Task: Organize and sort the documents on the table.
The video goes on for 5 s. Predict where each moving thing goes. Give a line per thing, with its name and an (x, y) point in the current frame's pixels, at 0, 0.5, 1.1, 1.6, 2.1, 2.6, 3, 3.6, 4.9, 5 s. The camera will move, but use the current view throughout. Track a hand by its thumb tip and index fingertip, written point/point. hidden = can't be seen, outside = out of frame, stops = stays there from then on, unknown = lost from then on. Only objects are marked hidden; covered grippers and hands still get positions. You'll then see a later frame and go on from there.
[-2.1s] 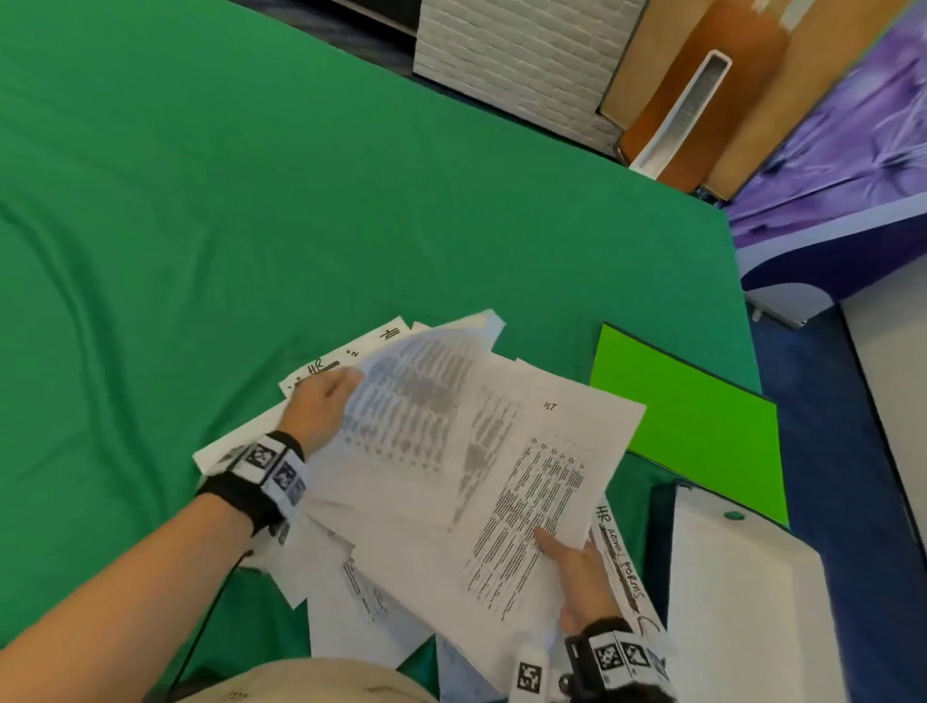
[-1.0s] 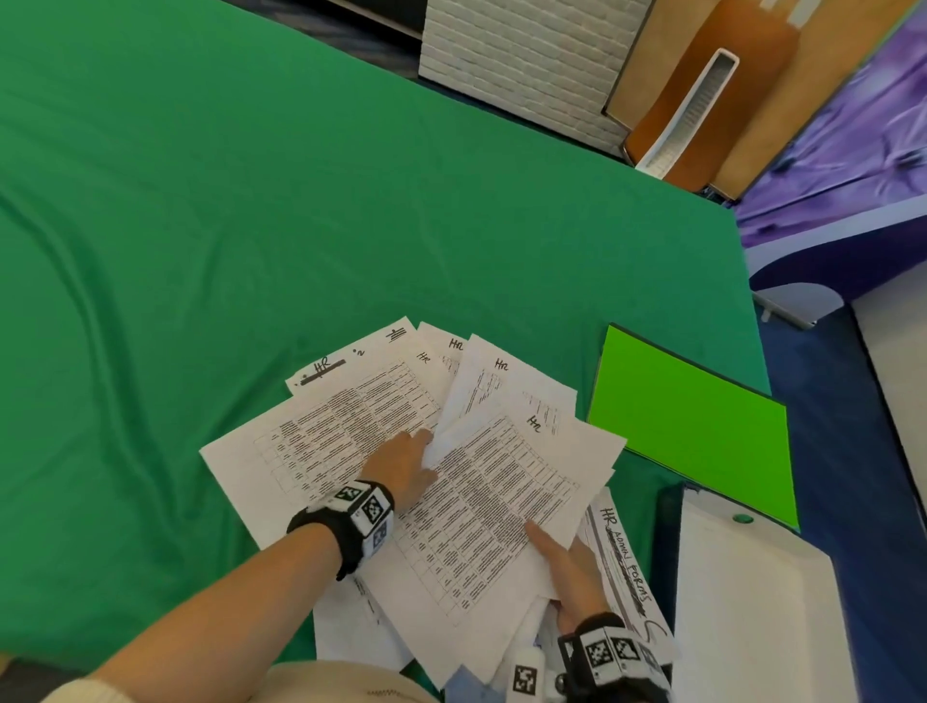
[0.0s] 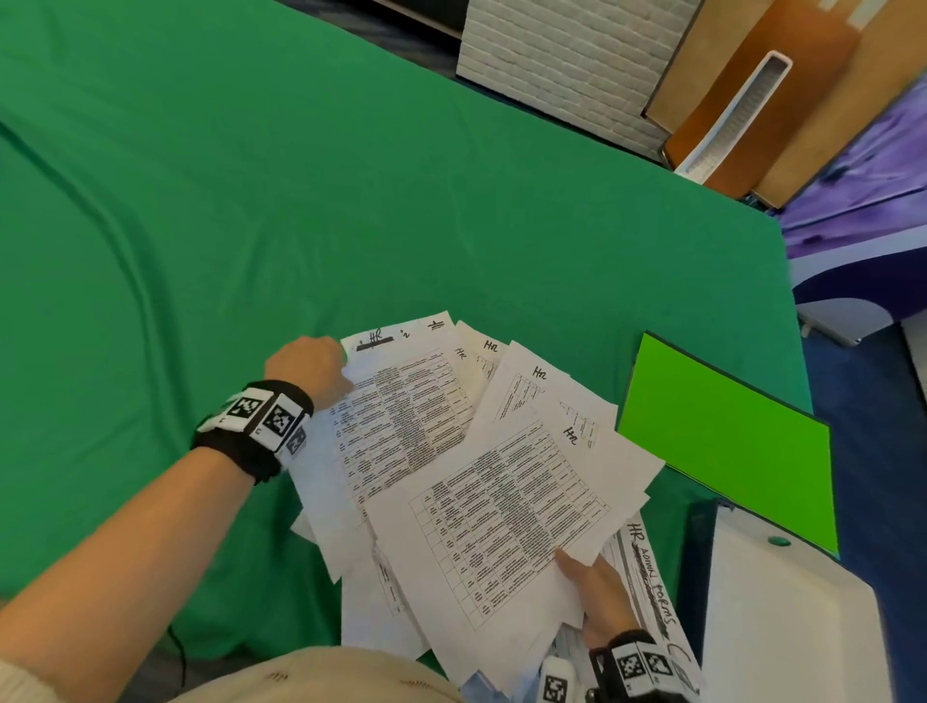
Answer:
stack of printed documents: (507, 522) (509, 520) (486, 550) (519, 599) (519, 599) (519, 599) (519, 599) (565, 514) (711, 455) (710, 461)
printed table sheet: (500, 522) (501, 519) (471, 549) hidden hidden hidden hidden hidden hidden hidden
printed table sheets marked HR: (391, 428) (419, 320) (493, 264) (470, 409) (451, 425) (498, 461) (463, 459) hidden hidden hidden
table sheet marked Tasklist: hidden hidden (580, 411) (563, 530) (611, 478) (707, 439) (540, 475) (527, 516) (575, 451) (575, 453)
left hand: (350, 378)/(332, 365) (369, 227)/(345, 248) (388, 262)/(389, 279) (411, 379)/(405, 407) (390, 404)/(383, 434) (447, 438)/(432, 430) (465, 415)/(441, 453) (500, 467)/(480, 442) (536, 398)/(493, 308) (545, 394)/(496, 302)
right hand: (554, 556)/(558, 546) (552, 561)/(555, 553) (588, 543)/(606, 553) (640, 506)/(635, 504) (788, 578)/(689, 519) (770, 472)/(752, 438) (564, 596)/(571, 597) (583, 527)/(576, 524) (622, 490)/(655, 447) (618, 499)/(657, 452)

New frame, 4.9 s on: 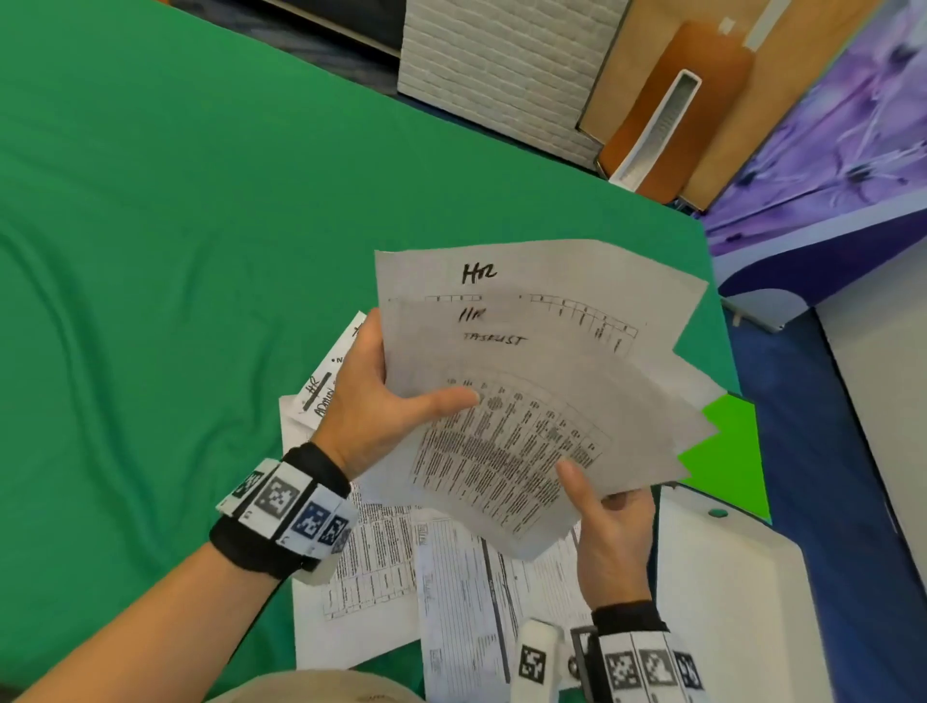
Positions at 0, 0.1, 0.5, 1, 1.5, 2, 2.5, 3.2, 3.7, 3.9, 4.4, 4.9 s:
stack of printed documents: (529, 399) (524, 402) (531, 409) (518, 455) (419, 376) (486, 441) (454, 438) (445, 384) (291, 387) (294, 377) (295, 367) (294, 378)
table sheet marked Tasklist: (514, 442) (515, 444) (508, 459) (515, 465) (512, 458) (510, 452) (510, 443) (500, 405) (310, 418) (313, 422) (315, 433) (313, 436)
HR Admin Form text sheets: (330, 380) (330, 380) (330, 380) (330, 380) (330, 380) (330, 380) (330, 380) (330, 380) (435, 392) (430, 388) (421, 395) (437, 390)
left hand: (470, 393)/(428, 313) (476, 389)/(430, 306) (458, 220)/(455, 244) (538, 279)/(446, 238) (669, 513)/(622, 437) (455, 415)/(454, 363) (475, 400)/(446, 352) (437, 387)/(430, 366) (261, 412)/(260, 389) (263, 418)/(264, 399) (270, 423)/(267, 403) (273, 421)/(267, 403)
right hand: (562, 475)/(590, 432) (559, 484)/(593, 437) (540, 496)/(580, 446) (528, 504)/(557, 464) (534, 493)/(550, 486) (537, 490)/(562, 460) (539, 482)/(571, 444) (530, 423)/(553, 396) (471, 403)/(490, 393) (467, 388)/(488, 365) (463, 394)/(474, 392) (482, 412)/(512, 410)

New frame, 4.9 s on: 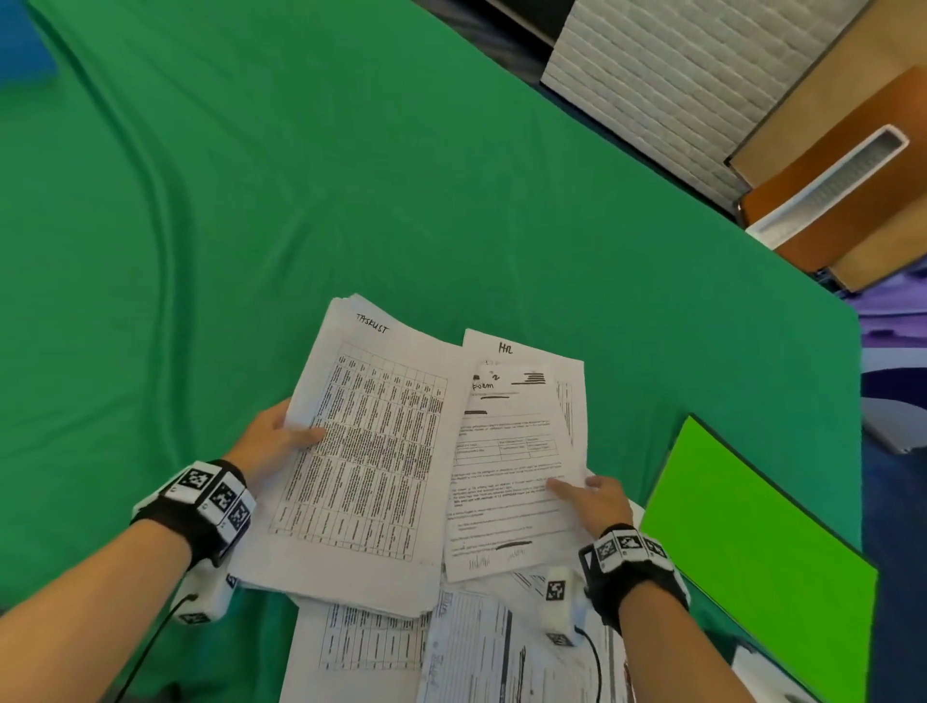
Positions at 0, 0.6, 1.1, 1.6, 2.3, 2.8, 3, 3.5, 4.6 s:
stack of printed documents: (362, 457) (388, 460) (364, 552) (373, 518) (377, 507) (405, 525) (400, 517) (485, 535) (594, 516)
table sheet marked Tasklist: (362, 457) (388, 460) hidden hidden hidden hidden hidden hidden hidden
HR Admin Form text sheets: (510, 464) (734, 422) (407, 522) (383, 466) (388, 464) (408, 475) (366, 404) (600, 363) hidden
printed tasklist sheets: hidden (548, 537) (548, 537) (544, 520) (592, 501) (607, 492) (437, 559) (481, 580) (608, 572)
left hand: (327, 431)/(327, 406) (346, 431)/(346, 407) (350, 424)/(352, 455) (339, 476)/(341, 447) (347, 471)/(349, 445) (374, 449)/(376, 443) (382, 449)/(377, 443) (468, 481)/(485, 426) (532, 495)/(531, 428)
right hand: (545, 482)/(578, 486) (750, 483)/(750, 463) (453, 555)/(467, 543) (589, 570)/(622, 605) (678, 558)/(679, 546) (588, 590)/(602, 574) (432, 647)/(439, 633) (584, 576)/(612, 545) (587, 553)/(621, 536)

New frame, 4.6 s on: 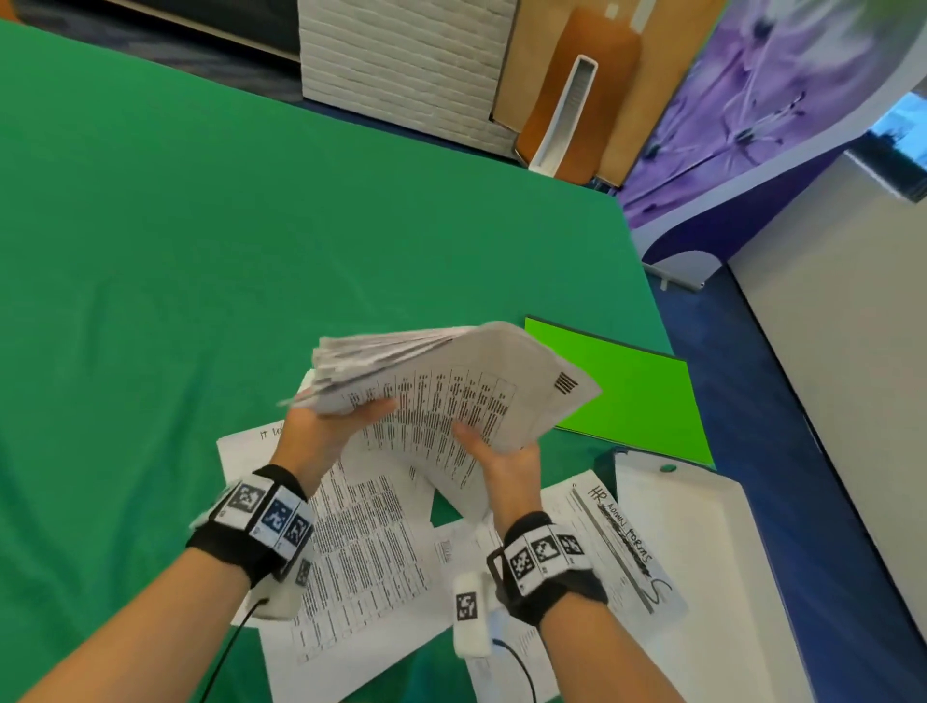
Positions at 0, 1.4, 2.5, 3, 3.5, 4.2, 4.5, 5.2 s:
stack of printed documents: (449, 399) (462, 382) (400, 516) (395, 518) (402, 534) (444, 526) (471, 534) (505, 541)
printed tasklist sheets: (449, 413) (455, 397) (402, 520) (395, 521) hidden hidden hidden hidden
HR Admin Forms sheet with dark bars: (579, 573) (579, 573) (549, 592) (560, 501) (421, 515) (449, 531) (474, 539) (509, 547)
IT Logs sheets: (348, 558) (348, 558) (348, 558) (348, 558) (348, 558) (348, 558) (320, 530) (334, 521)
left hand: (394, 405)/(375, 361) (422, 334)/(366, 304) (362, 498)/(344, 483) (339, 461)/(340, 460) (351, 430)/(355, 454) (389, 482)/(381, 463) (282, 480)/(207, 484) (346, 468)/(336, 461)
right hand: (457, 428)/(476, 404) (495, 394)/(544, 372) (615, 584)/(640, 581) (639, 405)/(636, 398) (517, 429)/(529, 442) (496, 515)/(494, 507) (522, 521)/(533, 509) (548, 544)/(565, 529)

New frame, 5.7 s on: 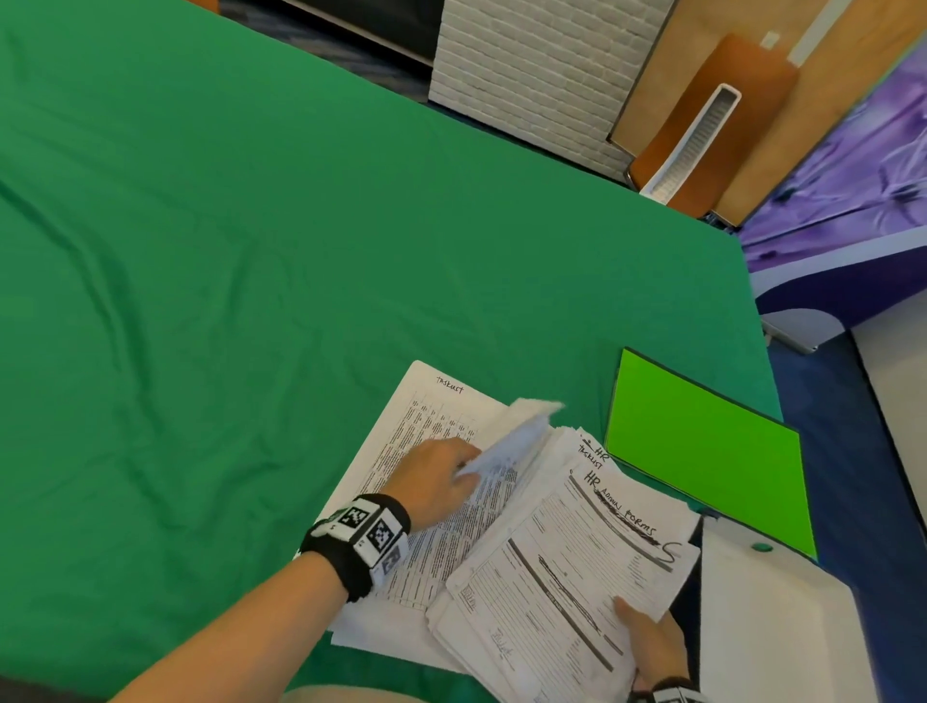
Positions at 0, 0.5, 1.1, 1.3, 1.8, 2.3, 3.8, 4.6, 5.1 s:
stack of printed documents: (565, 580) (563, 580) (528, 607) (593, 600) (513, 523) (594, 410) (573, 467) (538, 480) (519, 464)
HR Admin Forms sheet with dark bars: (572, 587) (568, 587) (535, 607) (592, 607) hidden hidden hidden hidden hidden
IT Logs sheets: (442, 522) (448, 507) (594, 327) (514, 500) (519, 544) (607, 498) (653, 549) (574, 512) (539, 437)
left hand: (478, 472)/(481, 457) (427, 469)/(418, 447) (480, 294)/(487, 243) (483, 428)/(485, 396) (480, 473)/(477, 445) (543, 390)/(495, 319) (585, 307)/(506, 291) (517, 330)/(517, 334) (502, 362)/(489, 336)
right hand: (617, 604)/(633, 598) (610, 603)/(624, 593) (604, 559)/(614, 530) (599, 540)/(601, 507) (621, 503)/(579, 489) (609, 470)/(645, 429) (644, 479)/(661, 452) (631, 443)/(621, 443) (622, 376)/(618, 385)

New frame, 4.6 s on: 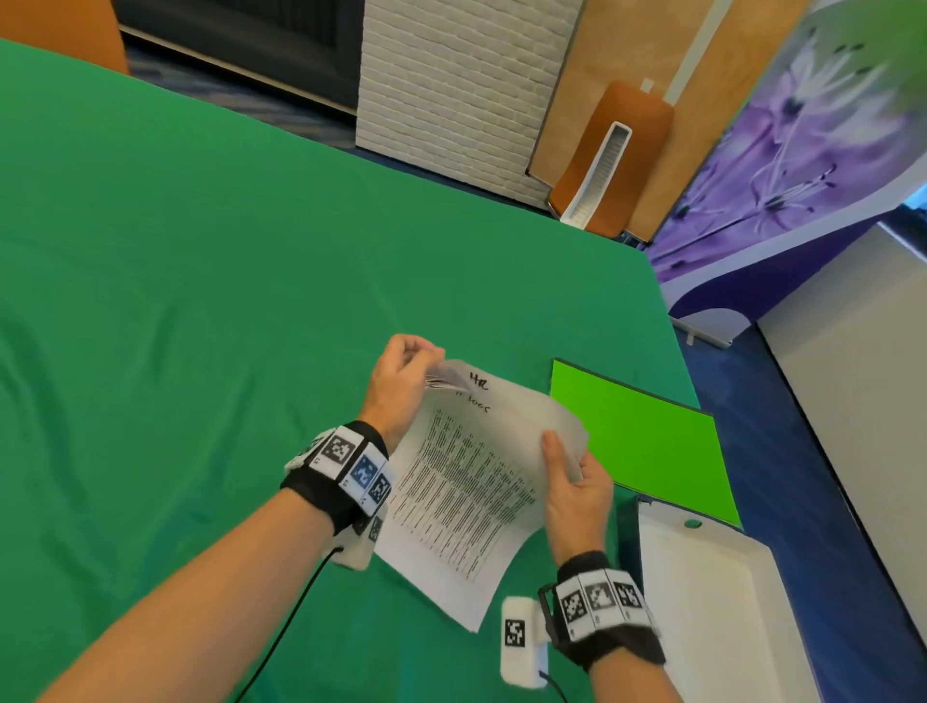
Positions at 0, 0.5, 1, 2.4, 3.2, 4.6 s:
stack of printed documents: (471, 486) (461, 478) (462, 482) (418, 577) (416, 582) (508, 447)
IT Logs sheets: (466, 490) (457, 479) (456, 489) (418, 580) (416, 582) (501, 462)
left hand: (437, 350)/(438, 354) (436, 383)/(421, 361) (430, 443)/(406, 423) (402, 508)/(384, 488) (400, 499)/(393, 476) (475, 381)/(468, 333)
right hand: (549, 439)/(542, 441) (545, 382)/(543, 391) (532, 438)/(536, 441) (506, 547)/(513, 549) (473, 573)/(483, 554) (544, 483)/(559, 474)

